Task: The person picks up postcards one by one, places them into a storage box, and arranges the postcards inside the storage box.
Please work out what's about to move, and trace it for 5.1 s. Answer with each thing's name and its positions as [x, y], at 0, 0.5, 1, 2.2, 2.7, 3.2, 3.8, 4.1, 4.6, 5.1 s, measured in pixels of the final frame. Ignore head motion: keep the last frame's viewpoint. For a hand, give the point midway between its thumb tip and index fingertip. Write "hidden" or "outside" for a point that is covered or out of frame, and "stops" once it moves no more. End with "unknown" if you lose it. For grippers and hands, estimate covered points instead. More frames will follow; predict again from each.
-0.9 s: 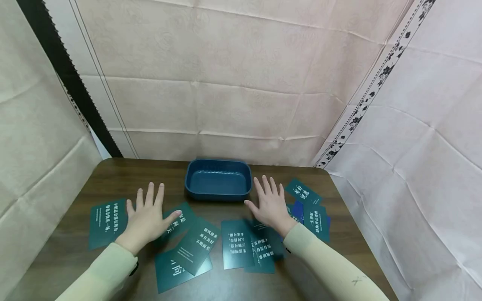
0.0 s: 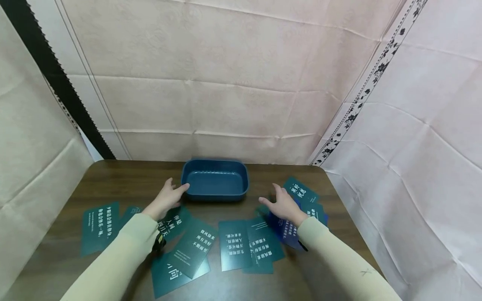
green postcard with two text lines: [316, 215] [316, 215] [312, 221] [316, 221] [320, 217] [320, 209] [285, 176] [260, 167] [231, 173] [225, 187]
left hand: [177, 180] [184, 181] [185, 185] [187, 185] [186, 185] [187, 189] [187, 190] [185, 189] stops
right hand: [266, 191] [294, 192] [313, 211] [318, 209] [326, 211] [326, 201] [289, 169] [264, 159] [231, 164] [222, 178]

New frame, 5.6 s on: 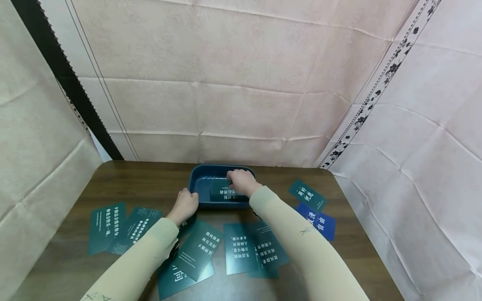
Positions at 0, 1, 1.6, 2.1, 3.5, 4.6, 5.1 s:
right hand: [226, 183] [225, 187] [231, 177] [280, 169] [311, 198] [314, 197] [315, 193]

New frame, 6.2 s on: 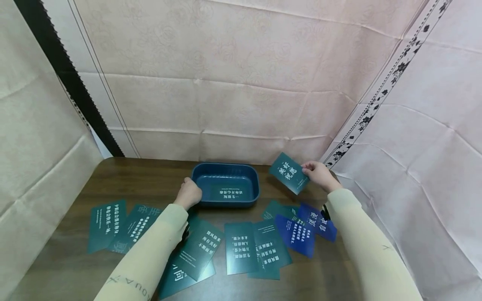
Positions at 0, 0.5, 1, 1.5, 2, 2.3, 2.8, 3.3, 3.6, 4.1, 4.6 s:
green postcard with four large characters: [290, 173] [256, 166] [234, 176] [231, 185] [228, 188] stops
right hand: [300, 169] [268, 160] [243, 167] [238, 176] [235, 181] [235, 181] [235, 181] [234, 179] [244, 172] [276, 188] [289, 220]

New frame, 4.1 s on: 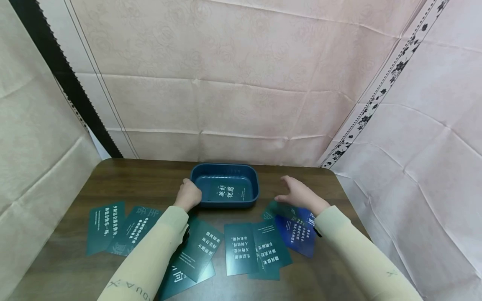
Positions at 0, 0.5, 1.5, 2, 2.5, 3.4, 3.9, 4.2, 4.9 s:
blue postcard with small text: [297, 235] [297, 235] [295, 235] [295, 233] [296, 230] [292, 203] [269, 176] [251, 170] [231, 185]
right hand: [276, 188] [289, 219] [291, 229] [292, 227] [297, 219] [298, 193] [276, 168] [259, 161] [233, 176]

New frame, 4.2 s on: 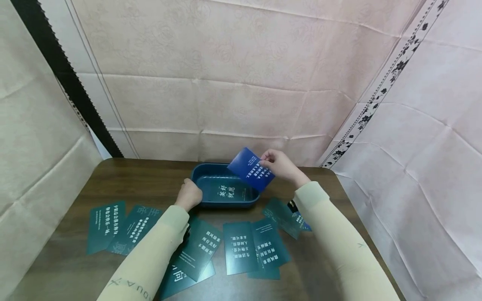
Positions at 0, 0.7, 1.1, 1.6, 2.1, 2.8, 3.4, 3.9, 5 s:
blue postcard with small text: [252, 170] [232, 185] [230, 189] [227, 190] [225, 190] [226, 193] stops
right hand: [260, 161] [233, 176] [230, 181] [229, 184] [228, 187] [228, 183] [262, 176] [304, 202] [313, 216]

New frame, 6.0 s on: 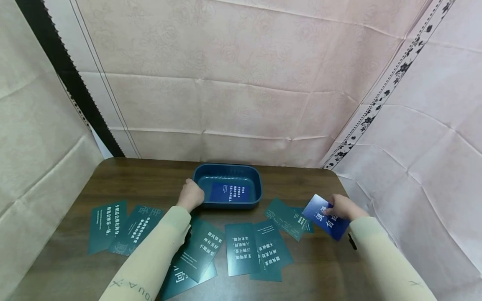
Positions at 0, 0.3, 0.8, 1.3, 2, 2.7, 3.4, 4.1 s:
blue postcard with four large characters: [325, 217] [327, 214] [317, 195] [295, 173] [261, 164] [235, 180] [234, 189] [231, 191]
right hand: [325, 210] [329, 204] [321, 185] [303, 167] [270, 157] [240, 169] [235, 179] [234, 183]

